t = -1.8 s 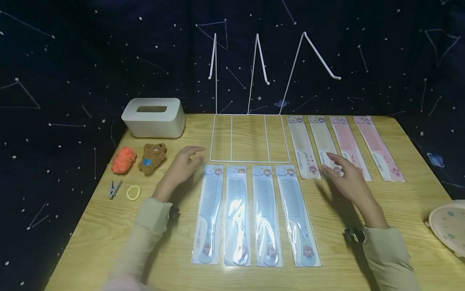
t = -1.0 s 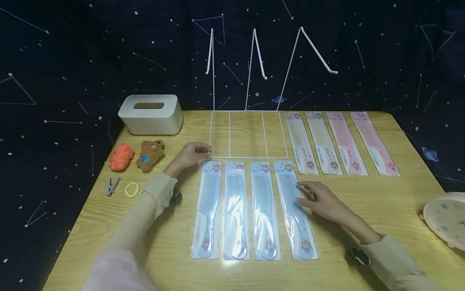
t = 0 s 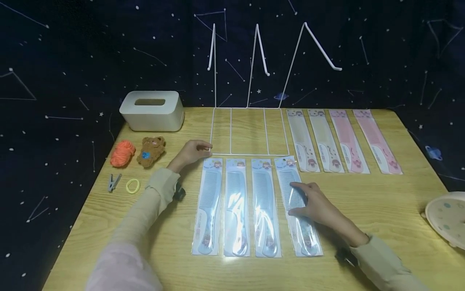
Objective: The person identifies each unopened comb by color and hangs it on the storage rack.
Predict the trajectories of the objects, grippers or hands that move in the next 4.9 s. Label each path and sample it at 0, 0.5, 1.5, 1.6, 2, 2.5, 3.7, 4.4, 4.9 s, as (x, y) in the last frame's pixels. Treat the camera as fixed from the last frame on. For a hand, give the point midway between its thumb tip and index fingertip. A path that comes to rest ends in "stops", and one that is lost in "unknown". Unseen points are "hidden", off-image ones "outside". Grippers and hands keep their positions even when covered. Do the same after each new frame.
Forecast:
blue packaged comb: (298, 205) (296, 179) (237, 124) (237, 124) (228, 113) (219, 99) (214, 88) stops
right hand: (294, 197) (296, 177) (240, 129) (239, 126) (234, 116) (228, 103) (247, 119) (266, 175) (259, 194)

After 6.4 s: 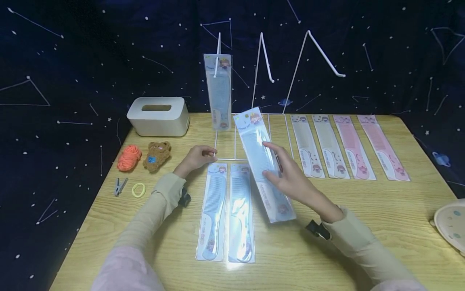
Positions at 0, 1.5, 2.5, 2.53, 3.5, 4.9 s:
blue packaged comb: (264, 165) (221, 103) (219, 90) stops
blue packaged comb: (241, 212) (241, 212) (241, 212) (241, 212) (241, 212) (260, 194)
right hand: (269, 158) (229, 104) (234, 130) (235, 133) (237, 194) (255, 179)

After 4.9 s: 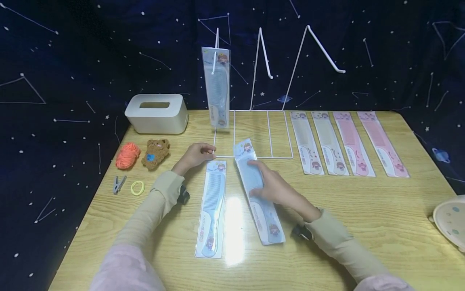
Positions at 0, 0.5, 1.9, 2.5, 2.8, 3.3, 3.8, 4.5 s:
blue packaged comb: (259, 192) (241, 139) (223, 95) (217, 91) stops
blue packaged comb: (211, 208) (211, 208) (211, 208) (211, 208) (211, 208) (212, 207) (233, 210) (244, 206)
right hand: (254, 177) (245, 135) (230, 91) (242, 124) (239, 156) (220, 191) (225, 198) (238, 191)

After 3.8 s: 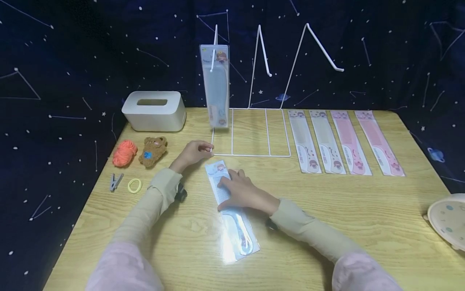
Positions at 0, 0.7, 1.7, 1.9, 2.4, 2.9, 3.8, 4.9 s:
blue packaged comb: (231, 209) (242, 204) (232, 124) (228, 116) (218, 97) stops
right hand: (223, 197) (236, 189) (233, 114) (233, 108) (227, 101) (230, 107) (312, 130) (383, 150)

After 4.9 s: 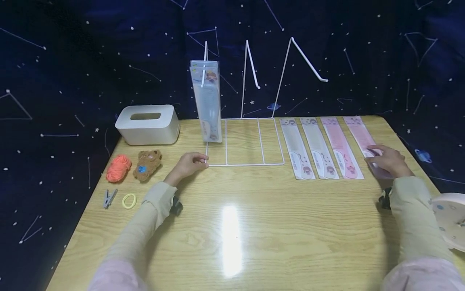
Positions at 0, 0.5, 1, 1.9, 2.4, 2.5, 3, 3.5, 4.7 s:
pink packaged comb: (368, 146) (376, 150) (374, 139) (293, 143) (275, 139) (273, 138) (258, 114) (248, 102) (241, 97)
right hand: (372, 153) (373, 156) (376, 143) (308, 162) (292, 155) (290, 153) (270, 125) (258, 115) (314, 132)

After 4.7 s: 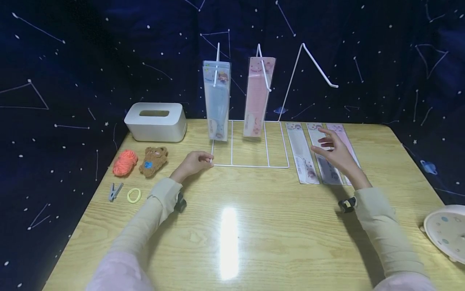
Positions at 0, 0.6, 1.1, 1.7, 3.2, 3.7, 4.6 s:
pink packaged comb: (347, 148) (347, 148) (348, 155) (354, 153) (285, 133) (261, 107) (257, 97)
right hand: (320, 137) (353, 153) (356, 158) (360, 158) (299, 150) (268, 126) (283, 129)

